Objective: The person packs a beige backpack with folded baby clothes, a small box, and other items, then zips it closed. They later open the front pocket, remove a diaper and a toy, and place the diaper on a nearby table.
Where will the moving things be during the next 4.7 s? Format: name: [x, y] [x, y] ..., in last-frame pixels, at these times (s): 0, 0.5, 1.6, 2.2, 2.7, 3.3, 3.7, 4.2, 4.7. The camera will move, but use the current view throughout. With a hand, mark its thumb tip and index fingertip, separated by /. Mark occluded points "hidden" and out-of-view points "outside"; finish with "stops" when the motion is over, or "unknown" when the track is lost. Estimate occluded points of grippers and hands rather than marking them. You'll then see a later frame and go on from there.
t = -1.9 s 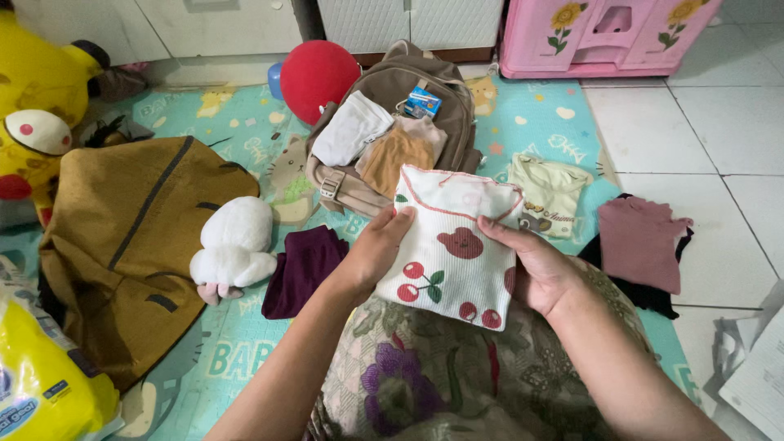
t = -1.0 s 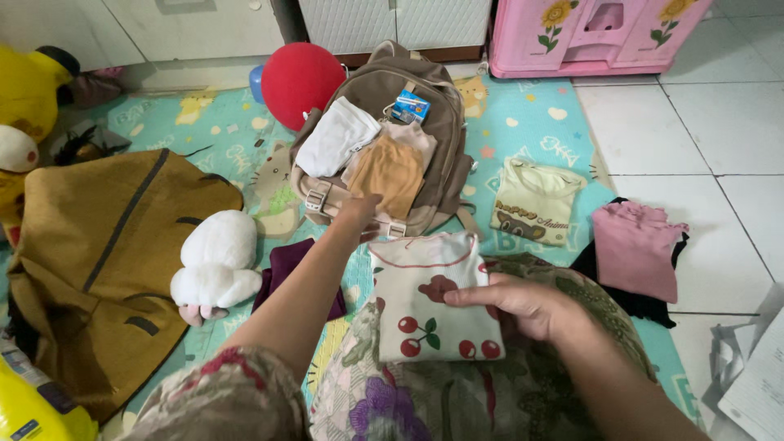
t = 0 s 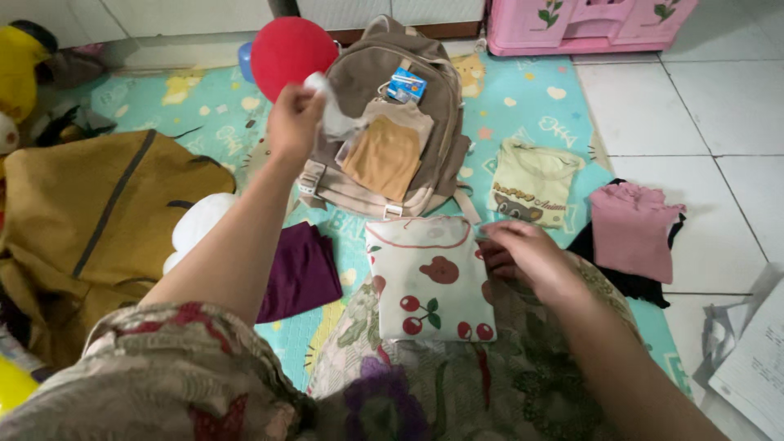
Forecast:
white cherry-print shirt: [431, 279] [431, 279] [383, 265] [487, 324] [485, 222] [478, 263] [441, 202] [385, 178] [412, 139]
folded white garment: [333, 110] [478, 231] [431, 286] [448, 269] [432, 220] [465, 210] [432, 153] [371, 131] [371, 129]
folded tan shorts: [383, 158] [383, 158] [383, 158] [383, 158] [383, 158] [385, 149] [318, 140] [275, 112] [521, 159]
left hand: [318, 99]/[311, 99] [460, 225]/[460, 213] [384, 242]/[404, 249] [437, 255]/[417, 228] [425, 200]/[422, 177] [379, 162]/[378, 167] [287, 130]/[296, 128] [238, 115]/[253, 110] [489, 167]/[496, 173]
right hand: [491, 228]/[480, 232] [480, 137]/[437, 143] [444, 218]/[447, 219] [451, 192]/[455, 196] [511, 170]/[455, 176] [478, 201]/[472, 202] [446, 148]/[447, 148] [392, 134]/[394, 135] [536, 146]/[529, 147]

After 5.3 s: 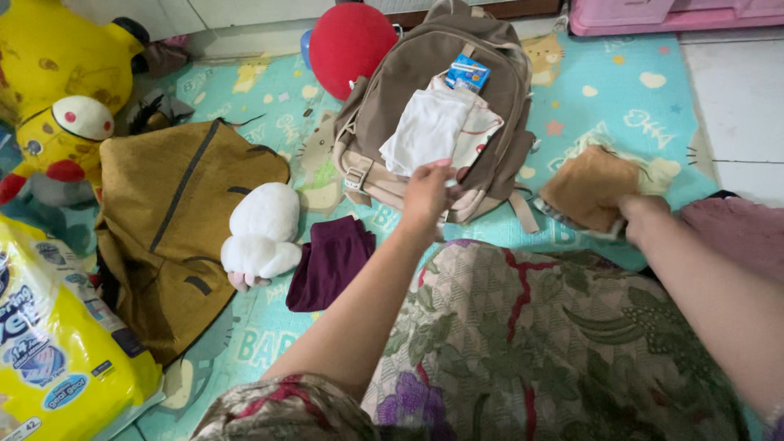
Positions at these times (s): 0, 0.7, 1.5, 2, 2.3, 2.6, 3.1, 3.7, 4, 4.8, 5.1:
white cherry-print shirt: [474, 135] [474, 135] [474, 135] [474, 135] [474, 135] [432, 183] [570, 178] [643, 247] stops
folded white garment: [428, 130] [428, 130] [428, 130] [428, 130] [462, 144] [489, 154] [535, 172] hidden hidden hidden hidden
folded tan shorts: [590, 187] [572, 197] [463, 209] [485, 183] [458, 126] [459, 124] [595, 96] [646, 181] [652, 188] stops
light green printed shirt: [637, 172] [547, 238] [398, 196] [466, 220] [495, 83] [500, 100] [658, 51] [673, 149] [629, 143] stops
folded dark purple pants: [331, 262] [358, 269] [420, 350] [431, 235] [412, 167] [410, 158] [535, 157] [600, 230] stops
small blue box: [467, 74] [467, 74] [467, 74] [467, 74] [467, 74] [467, 74] [467, 74] [467, 74] [467, 74] [471, 180] [469, 177]
beige backpack: [437, 113] [437, 113] [437, 113] [437, 113] [437, 113] [437, 113] [437, 113] [437, 113] [455, 117] [429, 190] [422, 185]
left hand: [444, 172]/[448, 165] [349, 265]/[336, 271] [410, 186]/[450, 185] [448, 120]/[476, 156] [448, 110]/[433, 118] [435, 122]/[419, 142] [549, 107]/[548, 125] [577, 199]/[570, 197] [508, 166]/[485, 141] [384, 250]/[375, 224] [432, 221]/[418, 216]
right hand: [593, 187]/[601, 186] [607, 214]/[599, 207] [526, 202]/[494, 175] [515, 186]/[509, 187] [491, 116]/[477, 126] [482, 122]/[470, 135] [621, 93]/[601, 103] [610, 213]/[629, 172] [604, 215]/[621, 177] [496, 219]/[502, 175] [453, 205]/[448, 171]

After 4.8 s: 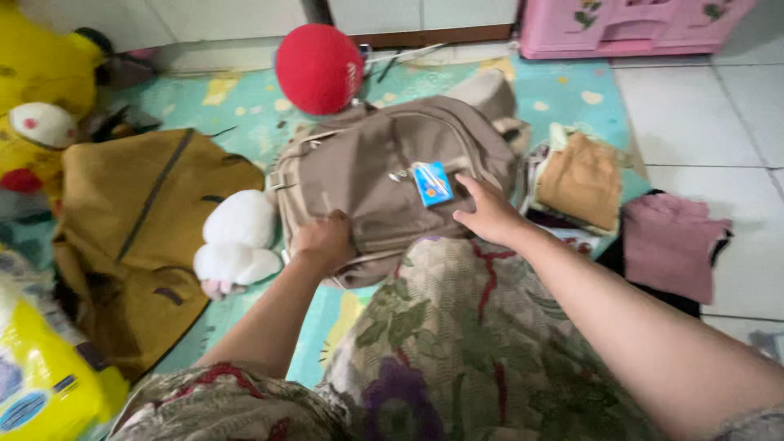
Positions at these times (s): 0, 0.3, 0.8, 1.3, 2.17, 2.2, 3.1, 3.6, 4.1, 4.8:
small blue box: [432, 183] [430, 180] [460, 188] [498, 224] hidden hidden hidden hidden hidden hidden
beige backpack: [392, 184] [384, 178] [393, 171] [408, 167] [360, 343] [354, 352] [433, 360] [439, 435] [419, 284] [436, 192]
left hand: [352, 249]/[343, 225] [397, 220]/[384, 217] [450, 205]/[434, 182] [440, 161]/[436, 151] [304, 188]/[314, 154] [318, 190]/[329, 155] [352, 10]/outside [419, 130]/[430, 128] [424, 186]/[425, 161] [420, 150]/[416, 141]
right hand: [456, 215]/[459, 175] [416, 206]/[410, 174] [462, 187]/[451, 171] [496, 234]/[498, 220] [478, 205]/[437, 197] [475, 207]/[439, 203] [481, 359]/[452, 338] [462, 215]/[449, 222] [437, 246]/[437, 231] [502, 224]/[510, 227]

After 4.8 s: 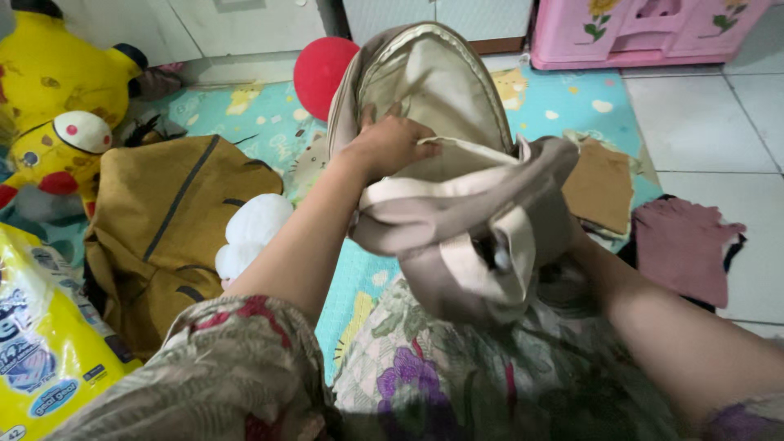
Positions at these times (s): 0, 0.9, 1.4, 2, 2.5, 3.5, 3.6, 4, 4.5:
small blue box: hidden hidden hidden [639, 127] [391, 175] hidden hidden hidden hidden
beige backpack: [453, 184] [457, 170] [470, 182] [462, 194] [447, 204] [448, 204] [446, 211] [455, 213] [463, 231]
left hand: [438, 152]/[433, 144] [440, 149]/[434, 137] [454, 165]/[449, 153] [408, 189]/[421, 180] [379, 176]/[383, 167] [394, 180]/[388, 175] [393, 182]/[388, 176] [449, 180]/[442, 173] [675, 194]/[681, 181]
right hand: [516, 228]/[524, 232] [487, 220]/[493, 211] [508, 229]/[516, 213] [662, 105]/[634, 94] [410, 192]/[399, 160] [411, 229]/[406, 224] [418, 229]/[411, 223] [492, 177]/[466, 162] [704, 267]/[709, 268]

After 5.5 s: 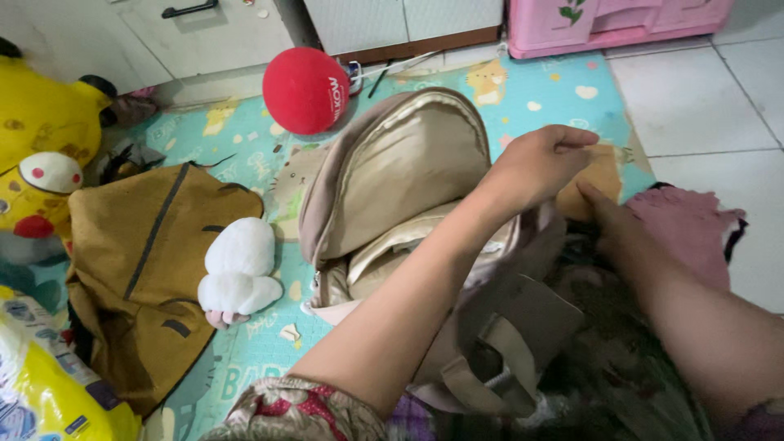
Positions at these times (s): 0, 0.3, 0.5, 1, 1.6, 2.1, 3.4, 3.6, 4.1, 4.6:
white cherry-print shirt: hidden hidden hidden [777, 172] [414, 378] hidden hidden hidden hidden hidden
folded white garment: hidden hidden hidden [643, 140] [509, 244] [446, 286] hidden hidden hidden hidden
folded tan shorts: [590, 180] [565, 163] [559, 158] outside [547, 161] [406, 194] [424, 199] [410, 184] [399, 171] [414, 158]
light green printed shirt: [598, 146] [612, 149] [609, 143] [665, 67] [485, 132] [384, 182] [388, 192] [362, 172] hidden hidden
folded dark purple pants: hidden hidden hidden [645, 98] [509, 191] [435, 254] [390, 171] hidden hidden hidden
beige backpack: [429, 251] [429, 251] [429, 251] [429, 251] [429, 251] [429, 251] [425, 211] [433, 206] [445, 207] [448, 205]
pink and black folded clothes: [686, 233] [686, 233] [686, 233] [686, 233] [686, 233] [686, 233] [686, 233] [686, 233] [686, 233] [680, 247]
left hand: [588, 153]/[587, 139] [528, 142]/[532, 130] [518, 152]/[523, 140] [508, 134]/[539, 134] [377, 141]/[478, 97] [313, 134]/[412, 95] [328, 57]/[318, 34] [347, 58]/[349, 32] [333, 43]/[316, 39] [348, 45]/[338, 33]
right hand: [578, 189]/[562, 191] [576, 203]/[571, 190] [584, 182]/[581, 177] outside [513, 87]/[512, 24] [457, 82]/outside [410, 214]/[371, 169] [405, 181]/[400, 164] [418, 178]/[385, 165] [395, 203]/[381, 199]

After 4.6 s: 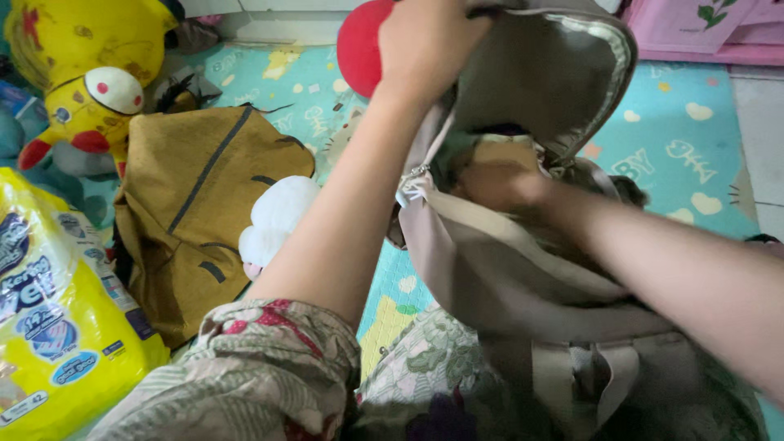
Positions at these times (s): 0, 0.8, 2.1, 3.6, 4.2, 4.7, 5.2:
folded tan shorts: [502, 159] [529, 189] hidden hidden hidden hidden hidden
beige backpack: [539, 220] [524, 211] [524, 211] [535, 218] [645, 245] [624, 253] [615, 233]
pink and black folded clothes: [773, 337] [765, 331] outside [509, 185] [509, 185] [621, 219] hidden
left hand: [479, 23]/[469, 6] outside [553, 53]/[617, 133] [519, 74]/[515, 47] [686, 66]/[709, 28] [577, 135]/[599, 63] [504, 81]/[524, 67]
right hand: [466, 202]/[451, 194] [779, 332]/[768, 341] outside [619, 201]/[635, 197] outside [521, 171]/[499, 144] [525, 200]/[511, 181]

